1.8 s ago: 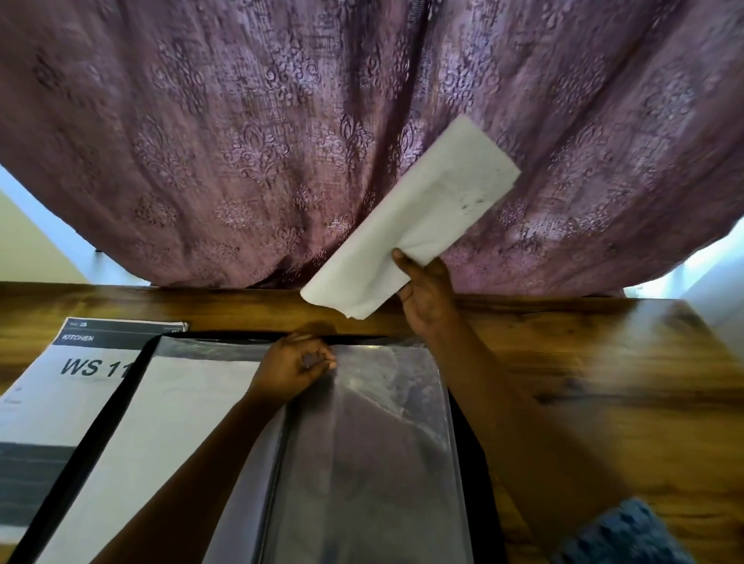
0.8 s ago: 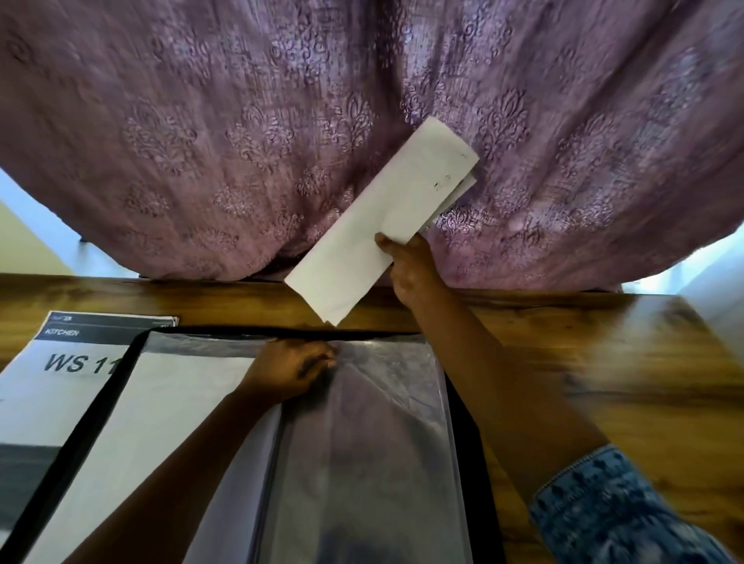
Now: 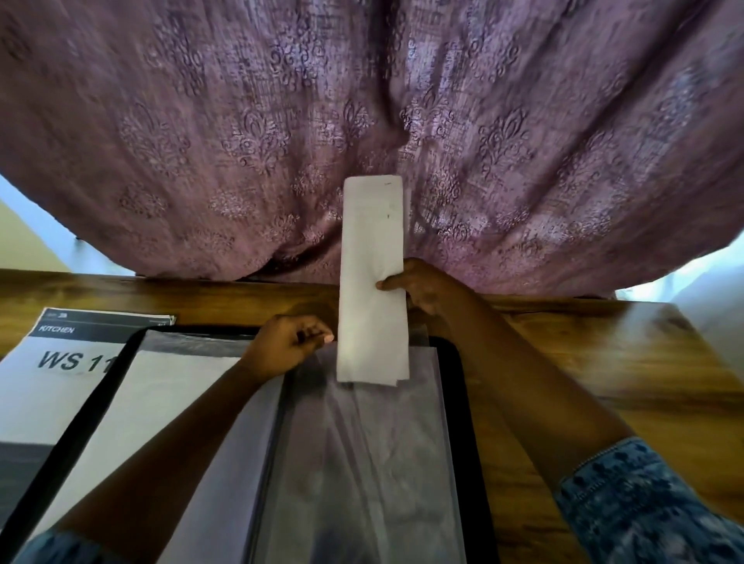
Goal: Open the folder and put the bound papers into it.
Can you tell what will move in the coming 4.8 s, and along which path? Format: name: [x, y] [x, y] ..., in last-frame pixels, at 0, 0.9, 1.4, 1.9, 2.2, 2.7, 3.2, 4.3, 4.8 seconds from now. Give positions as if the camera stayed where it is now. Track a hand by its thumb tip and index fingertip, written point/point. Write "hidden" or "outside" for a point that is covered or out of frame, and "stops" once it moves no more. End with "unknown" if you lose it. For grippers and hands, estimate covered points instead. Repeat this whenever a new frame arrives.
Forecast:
white printed instruction papers: [373, 279] [378, 313] [345, 342] [370, 335] [362, 338] [346, 340] [359, 340] [360, 319] [355, 324]
left hand: [331, 340]/[335, 340] [299, 338]/[304, 327] [290, 335]/[296, 317] [275, 343]/[274, 329] [274, 345]/[271, 328] [269, 340]/[272, 325] [276, 348]/[283, 325] [269, 344]/[267, 323] [274, 342]/[270, 327]
right hand: [372, 289]/[376, 273] [362, 296]/[373, 279] [294, 303]/[321, 335] [341, 338]/[359, 306] [309, 336]/[307, 340] [309, 342]/[333, 385] [363, 334]/[353, 335] [297, 352]/[305, 333] [289, 343]/[280, 336]

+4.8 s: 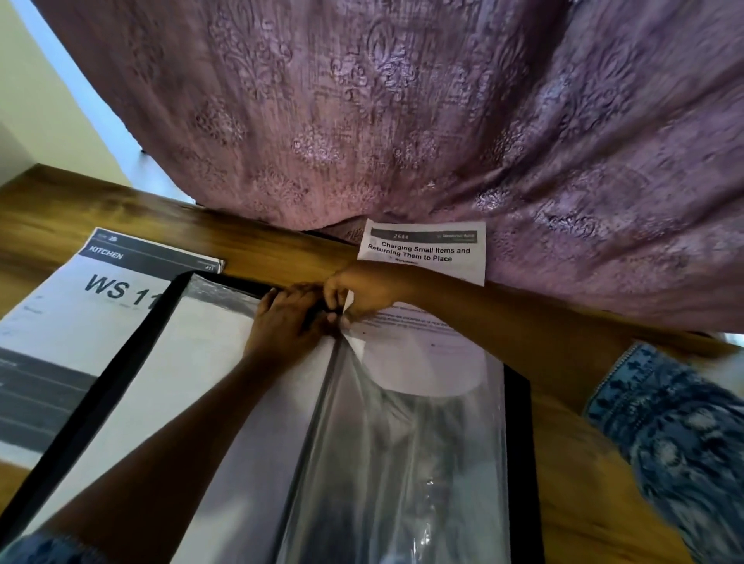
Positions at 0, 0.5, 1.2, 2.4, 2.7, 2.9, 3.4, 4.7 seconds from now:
white printed instruction papers: [421, 312] [413, 306] [419, 311] [427, 307] [416, 341] [415, 379] [414, 398] [406, 531]
left hand: [331, 313]/[325, 293] [326, 326]/[335, 293] [345, 336]/[345, 330] [374, 323]/[366, 271] [337, 332]/[337, 293] [331, 342]/[333, 301] [332, 343]/[333, 302] [282, 414]/[292, 404]
right hand: [345, 317]/[336, 306] [337, 311]/[329, 363] [427, 350]/[449, 361] [475, 285]/[490, 277] [461, 326]/[462, 304] [456, 339]/[461, 313] [399, 290]/[396, 285] [472, 554]/[456, 480]

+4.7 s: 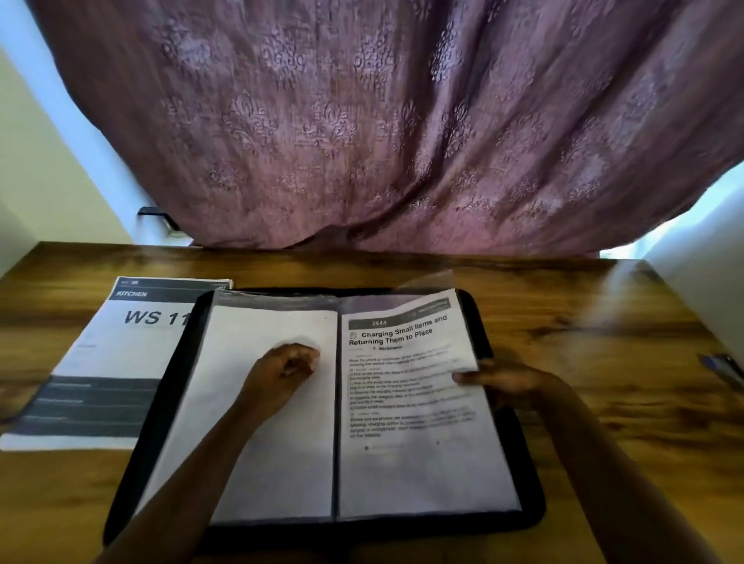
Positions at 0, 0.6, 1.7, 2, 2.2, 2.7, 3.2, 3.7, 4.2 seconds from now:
white printed instruction papers: [416, 401] [249, 418] [241, 378] stops
WS 11 kitchen papers: [122, 355] [122, 355] [117, 356] [24, 302] [9, 244] [301, 346] [425, 362] [450, 340] [440, 272]
left hand: [312, 362]/[317, 354] [207, 410]/[191, 425] [73, 348]/[71, 345] outside outside [261, 340]/[263, 322] [404, 364]/[397, 341] [347, 313]/[340, 293] [350, 302]/[344, 305]
right hand: [456, 384]/[441, 374] [287, 405]/[285, 399] [234, 394]/[242, 355] [212, 396]/[227, 356] [197, 328]/[210, 326] [339, 350]/[354, 300] [428, 337]/[428, 337] [452, 308]/[456, 305] [450, 263]/[446, 266]

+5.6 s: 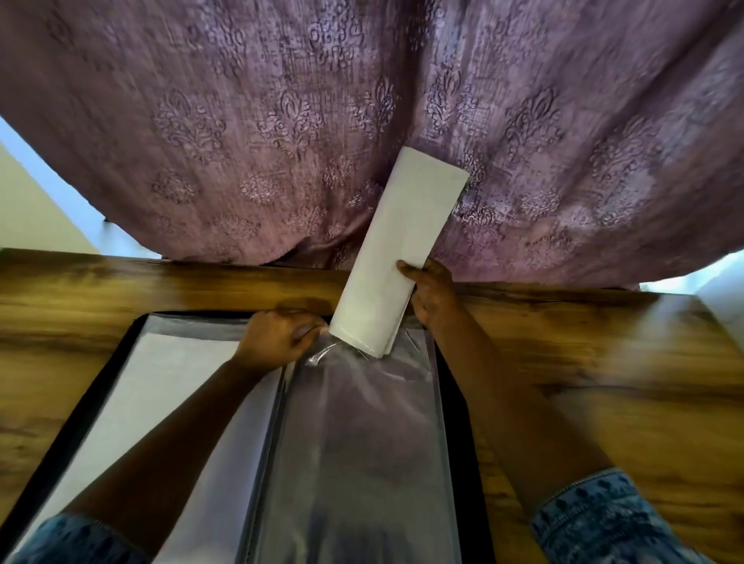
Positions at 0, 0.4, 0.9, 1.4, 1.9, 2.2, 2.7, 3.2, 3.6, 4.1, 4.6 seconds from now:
WS 11 kitchen papers: [395, 250] [388, 237] [375, 209] [379, 258] [379, 280] [378, 306] [367, 322] [349, 329] [355, 333] [356, 313] [351, 341]
left hand: [324, 323]/[322, 324] [324, 318]/[327, 318] [319, 340]/[322, 336] [316, 341]/[316, 343] [328, 321]/[325, 321] [295, 318]/[295, 306] [284, 316]/[288, 309] [282, 311]/[286, 298] [299, 328]/[291, 305] [297, 323]/[284, 296] [300, 326]/[287, 298]
right hand: [394, 264]/[397, 256] [388, 247]/[391, 236] [367, 227]/[377, 217] [377, 268]/[384, 257] [380, 278]/[385, 268] [368, 285]/[386, 272] [335, 289]/[347, 280] [323, 352]/[341, 359] [378, 304]/[397, 303] [400, 287]/[408, 284] [396, 300]/[404, 298]

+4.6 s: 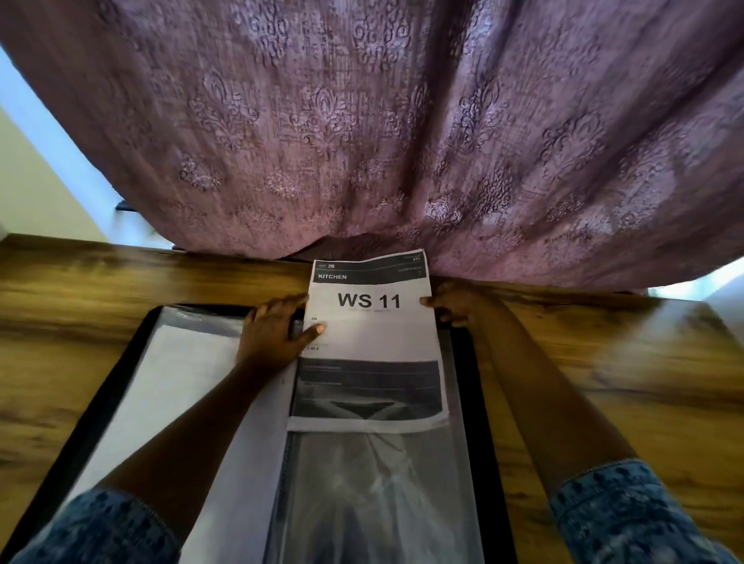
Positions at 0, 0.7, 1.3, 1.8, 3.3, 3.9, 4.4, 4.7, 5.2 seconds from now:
white printed instruction papers: [180, 436] [180, 436] [180, 436] [180, 436] [180, 436] [180, 436] [180, 436] [180, 456] hidden
WS 11 kitchen papers: [370, 340] [378, 357] [378, 372] [381, 377] [384, 465] [384, 465] [384, 465] [384, 465] hidden
black zip folder: [286, 440] [286, 440] [286, 440] [286, 440] [286, 440] [286, 440] [309, 447] [300, 456] [419, 459]
left hand: [320, 323]/[305, 295] [327, 332]/[308, 289] [304, 315]/[303, 297] [305, 357]/[300, 330] [299, 355]/[293, 322] [207, 427]/[188, 389] [146, 431]/[98, 409] [109, 422]/[99, 367] [427, 523]/[433, 442]
right hand: [415, 300]/[422, 297] [355, 266]/[355, 270] [368, 414]/[383, 374] [315, 452]/[338, 398] [316, 346]/[325, 328] [311, 545]/[344, 480] [434, 501]/[490, 467] [432, 492]/[495, 460] [519, 496]/[508, 482]

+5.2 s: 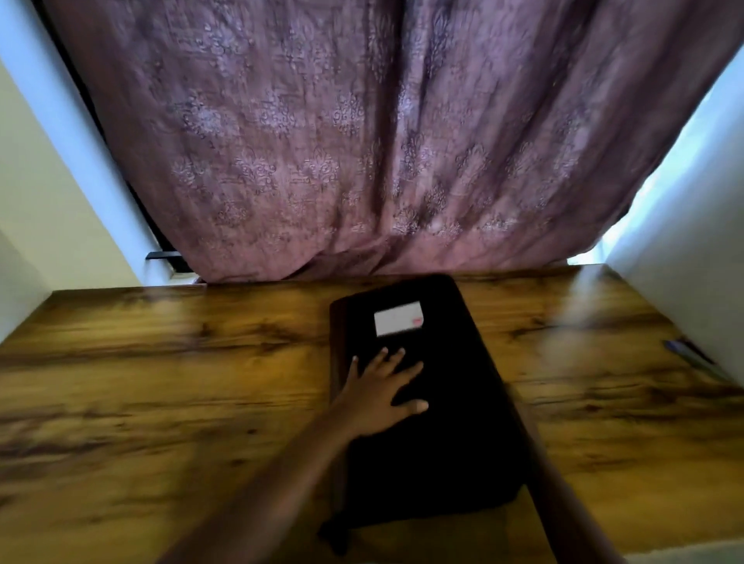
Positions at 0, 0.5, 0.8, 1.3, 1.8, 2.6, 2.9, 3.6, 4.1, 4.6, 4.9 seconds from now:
black zip folder: [418, 401] [420, 403] [411, 382] stops
left hand: [427, 404]/[422, 362] [427, 401]/[422, 368] [419, 380]/[413, 361] [398, 329]/[359, 303] [401, 335]/[361, 299] [428, 337]/[412, 307] [457, 354]/[437, 318] [458, 351]/[446, 321] [414, 444]/[413, 386] [414, 412]/[410, 365] [355, 430]/[361, 387]
right hand: [486, 385]/[480, 387] [465, 358]/[474, 338] [430, 364]/[441, 344] [371, 295]/[362, 300] [341, 305]/[334, 307] [434, 299]/[423, 300] [450, 306]/[438, 302] [494, 409]/[482, 397] [504, 430]/[502, 425] [519, 452]/[513, 434] [517, 441]/[511, 430]

